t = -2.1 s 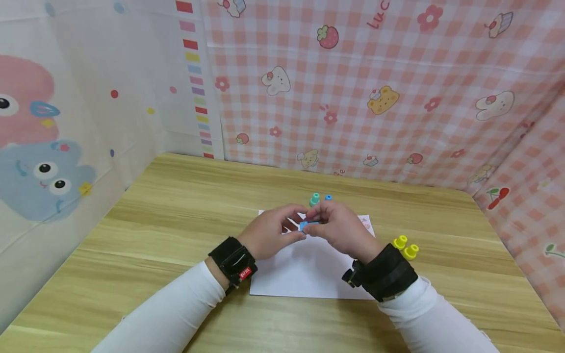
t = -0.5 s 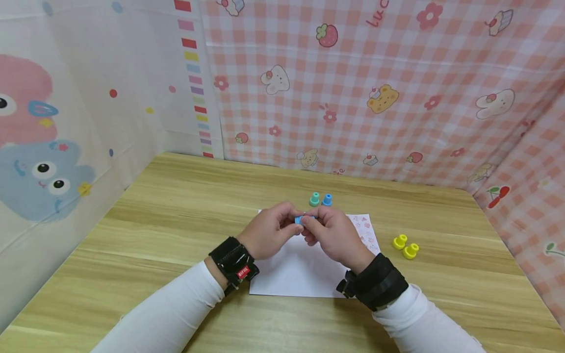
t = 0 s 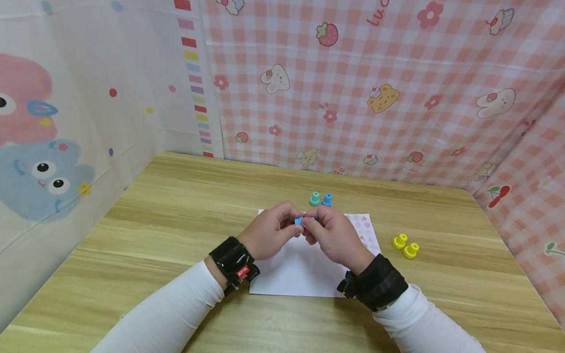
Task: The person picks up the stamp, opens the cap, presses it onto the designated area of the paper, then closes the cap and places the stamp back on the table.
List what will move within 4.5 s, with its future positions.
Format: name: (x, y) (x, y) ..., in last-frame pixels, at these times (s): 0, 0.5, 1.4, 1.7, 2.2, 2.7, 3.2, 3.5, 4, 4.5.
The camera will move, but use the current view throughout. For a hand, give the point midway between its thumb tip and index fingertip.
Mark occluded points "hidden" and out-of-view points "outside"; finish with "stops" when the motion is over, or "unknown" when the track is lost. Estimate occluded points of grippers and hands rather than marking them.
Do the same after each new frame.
left hand: (301, 223) (301, 222) (300, 220) (302, 220) (300, 219) (301, 219) (300, 217) (298, 214) stops

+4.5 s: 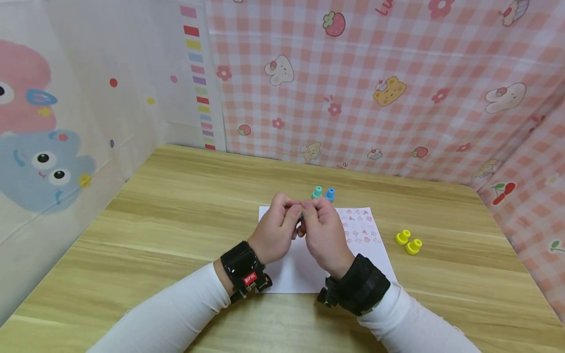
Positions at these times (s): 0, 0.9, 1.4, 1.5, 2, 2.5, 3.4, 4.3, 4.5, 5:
blue stamp: (299, 210) (301, 217) (300, 217) (300, 216) (300, 216) (297, 214) (321, 200) (325, 215) (323, 220) (323, 221)
blue stamp cap: hidden hidden hidden hidden hidden (295, 214) (278, 204) hidden hidden (287, 206)
left hand: (298, 206) (298, 207) (298, 206) (296, 206) (296, 206) (293, 205) (278, 196) (287, 202) (288, 201) (292, 204)
right hand: (300, 205) (301, 207) (299, 206) (299, 206) (299, 207) (298, 208) (320, 195) (319, 214) (317, 216) (316, 218)

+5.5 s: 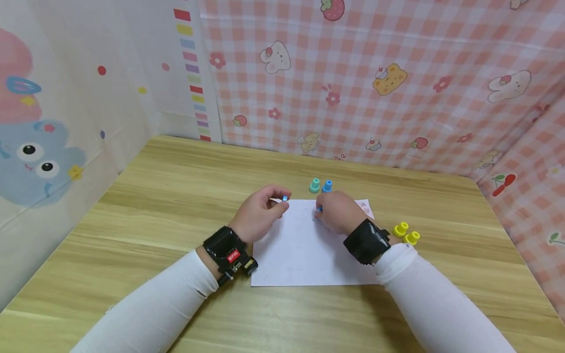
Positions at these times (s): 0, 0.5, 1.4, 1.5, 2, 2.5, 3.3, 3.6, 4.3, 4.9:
blue stamp: (319, 212) (319, 211) (307, 210) (306, 213) (305, 217) (328, 195) (341, 192) stops
blue stamp cap: (285, 198) (284, 200) (297, 209) (298, 209) (299, 216) (322, 196) (340, 196) stops
left hand: (289, 198) (289, 199) (298, 208) (299, 208) (300, 215) (299, 203) (280, 203) (280, 205) (278, 210) (278, 214)
right hand: (313, 213) (314, 211) (305, 209) (304, 211) (302, 215) (323, 196) (337, 186) (337, 183) (391, 220) (393, 226)

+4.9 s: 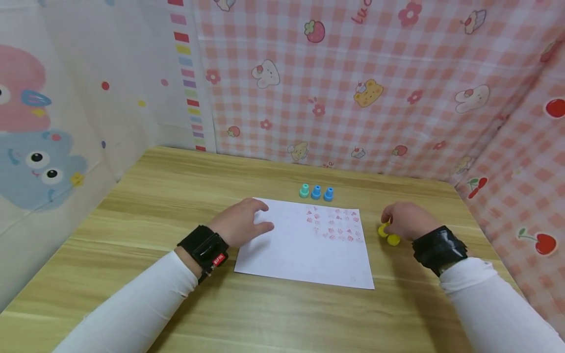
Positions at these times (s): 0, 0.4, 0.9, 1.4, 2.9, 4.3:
yellow stamp: (384, 228) (370, 210) (323, 206) (306, 214) (297, 218) (310, 214)
yellow stamp cap: (382, 232) (368, 213) (320, 207) (300, 214) (293, 217) (281, 205)
left hand: (269, 216) (274, 215) (289, 214) (299, 216) (296, 217) (286, 205)
right hand: (378, 226) (365, 210) (324, 207) (307, 211) (297, 216) (304, 214)

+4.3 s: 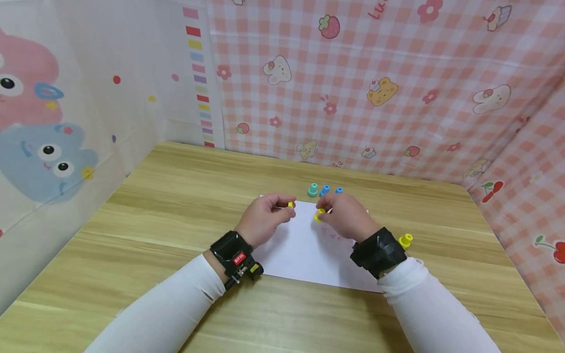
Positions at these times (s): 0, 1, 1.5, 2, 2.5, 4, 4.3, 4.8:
yellow stamp: (320, 215) (317, 224) (317, 223) (322, 206) (312, 213) (308, 217) stops
yellow stamp cap: (291, 205) (292, 205) (293, 208) (295, 209) (300, 214) stops
left hand: (295, 204) (295, 205) (296, 207) (298, 209) (302, 214) stops

